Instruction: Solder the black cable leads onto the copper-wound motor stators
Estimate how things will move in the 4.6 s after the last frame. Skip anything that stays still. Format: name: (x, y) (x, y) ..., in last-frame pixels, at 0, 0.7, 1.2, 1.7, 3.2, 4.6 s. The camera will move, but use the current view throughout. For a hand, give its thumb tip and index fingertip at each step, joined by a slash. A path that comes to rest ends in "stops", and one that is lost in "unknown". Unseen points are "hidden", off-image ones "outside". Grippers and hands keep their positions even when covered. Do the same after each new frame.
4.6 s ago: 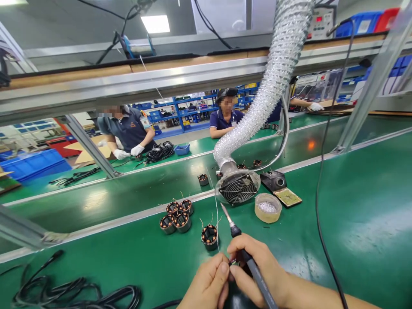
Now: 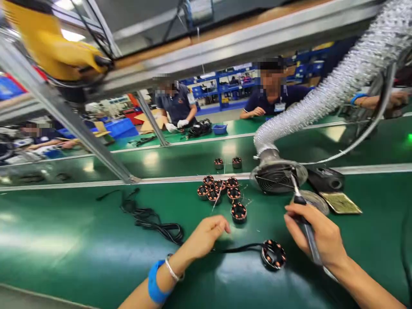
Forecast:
gray-handled soldering iron: (306, 227) (288, 243) (290, 237) (286, 239) (276, 262) (278, 263)
copper-wound motor stator: (239, 212) (242, 211) (250, 213) (269, 233) (265, 224) (265, 224)
thin silver solder wire: (218, 197) (218, 197) (218, 197) (218, 194) (231, 205) (216, 207)
left hand: (228, 219)/(229, 234) (229, 216)/(232, 212) (233, 222)/(241, 208) (241, 225)/(247, 230) (250, 232)/(248, 243) (253, 249)/(249, 259)
right hand: (289, 215)/(287, 209) (272, 234)/(267, 228) (272, 228)/(271, 222) (266, 242)/(268, 221) (260, 250)/(255, 249) (260, 246)/(251, 244)

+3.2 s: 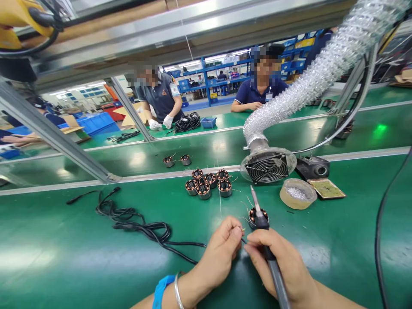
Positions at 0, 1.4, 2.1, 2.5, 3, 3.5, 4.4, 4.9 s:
gray-handled soldering iron: (270, 255) (271, 256) (282, 245) (273, 250) (309, 249) (312, 242) (304, 268) (306, 264)
thin silver solder wire: (220, 196) (203, 200) (218, 199) (216, 198) (213, 199) (216, 197) (218, 194) (220, 194)
left hand: (242, 225)/(239, 237) (245, 243)/(241, 254) (245, 238)/(239, 243) (241, 238)/(238, 244) (240, 230)/(238, 239) stops
right hand: (252, 243)/(247, 243) (252, 239)/(243, 238) (266, 236)/(253, 230) (254, 233)/(247, 235) (277, 236)/(264, 218) (282, 233)/(276, 229) (275, 250)/(265, 245) (278, 248)/(267, 243)

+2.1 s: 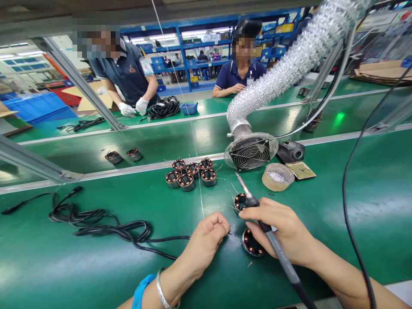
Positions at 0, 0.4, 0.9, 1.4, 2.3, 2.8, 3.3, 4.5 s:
gray-handled soldering iron: (267, 230) (258, 234) (293, 232) (295, 224) (289, 250) (290, 247) (293, 249) (266, 230)
left hand: (232, 226)/(225, 232) (228, 227)/(224, 234) (226, 219)/(224, 228) (226, 217)/(225, 227) (228, 217)/(226, 227) (227, 216)/(226, 226) (228, 216)/(226, 226) (232, 220)/(227, 232)
right hand: (251, 223)/(239, 218) (240, 221)/(233, 224) (263, 222)/(250, 207) (268, 218)/(261, 216) (261, 236)/(251, 233) (264, 234)/(254, 231) (268, 237)/(257, 232) (244, 218)/(233, 213)

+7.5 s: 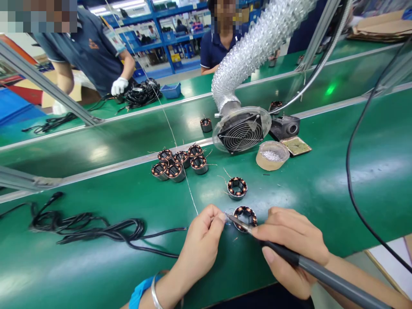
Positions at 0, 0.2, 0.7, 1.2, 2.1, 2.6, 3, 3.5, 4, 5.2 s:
gray-handled soldering iron: (297, 259) (303, 258) (305, 250) (307, 247) (262, 238) (256, 245) (259, 235) (285, 251) (310, 254) (312, 285)
thin silver solder wire: (189, 187) (189, 187) (190, 186) (190, 186) (201, 181) (205, 182) (199, 171) stops
left hand: (222, 212)/(220, 227) (222, 213)/(219, 229) (221, 212)/(219, 227) (223, 211)/(219, 227) (223, 217)/(224, 239) (230, 214)/(222, 230) (230, 213)/(223, 230) (229, 217)/(224, 234) stops
right hand: (271, 247)/(253, 239) (276, 246)/(259, 237) (277, 243)/(260, 231) (279, 237)/(267, 221) (240, 224)/(230, 221) (241, 225)/(230, 218) (245, 218)/(236, 217) (261, 234)/(249, 219) (278, 242)/(265, 235) (283, 264)/(261, 251)

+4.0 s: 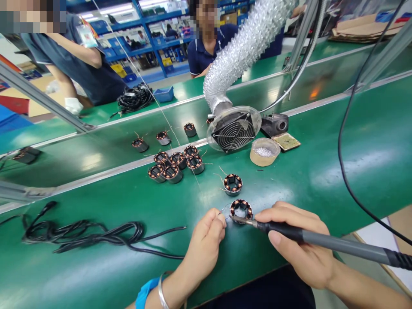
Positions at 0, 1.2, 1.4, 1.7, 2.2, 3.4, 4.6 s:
gray-handled soldering iron: (299, 235) (301, 261) (301, 261) (300, 262) (307, 265) (259, 221) (249, 213)
thin silver solder wire: (193, 172) (194, 172) (195, 172) (195, 172) (196, 172) (195, 172) (198, 182)
left hand: (228, 212)/(221, 230) (227, 214)/(220, 231) (227, 214)/(219, 232) (227, 215)/(219, 231) (228, 215)/(220, 232) (227, 211)/(223, 228) (224, 210)/(224, 219)
right hand: (271, 229)/(259, 223) (276, 248)/(255, 237) (277, 248)/(256, 237) (275, 247)/(254, 238) (278, 247)/(258, 236) (241, 217)/(234, 214) (233, 213)/(224, 206)

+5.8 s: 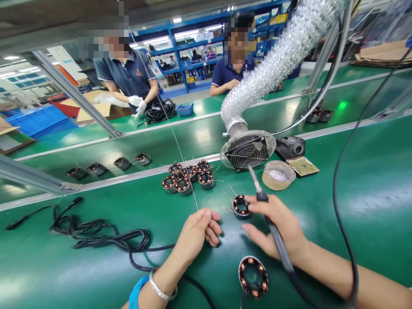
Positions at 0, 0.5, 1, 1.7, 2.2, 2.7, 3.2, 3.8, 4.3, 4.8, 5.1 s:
gray-handled soldering iron: (272, 226) (255, 234) (257, 233) (256, 233) (256, 233) (256, 236) (257, 228) (240, 230) (238, 232) (236, 238) (245, 228)
copper-wound motor stator: (242, 207) (239, 228) (242, 227) (241, 227) (244, 231) (243, 231) (239, 231) hidden hidden hidden (235, 229)
black power cable: (82, 227) (82, 227) (82, 227) (82, 227) (82, 227) (67, 231) (104, 234) stops
thin silver solder wire: (192, 189) (197, 189) (204, 190) (220, 190) (214, 199) (162, 188) (202, 188) (179, 200) (193, 192) (207, 190) (189, 191)
left hand: (217, 207)/(219, 220) (221, 219)/(214, 231) (226, 223)/(216, 232) (236, 221)/(227, 234) (243, 264)/(238, 261) (131, 260)/(114, 265) (236, 235)/(225, 233) (211, 213)/(221, 212) (214, 221)/(217, 227) (219, 220)/(220, 233) (223, 221)/(222, 231)
right hand: (246, 227)/(246, 212) (244, 240)/(233, 226) (243, 238)/(236, 222) (242, 237)/(235, 221) (241, 236)/(235, 222) (242, 237)/(234, 221) (241, 225)/(233, 223) (224, 222)/(217, 221) (222, 221)/(216, 220) (217, 233)/(210, 222) (227, 220)/(215, 217)

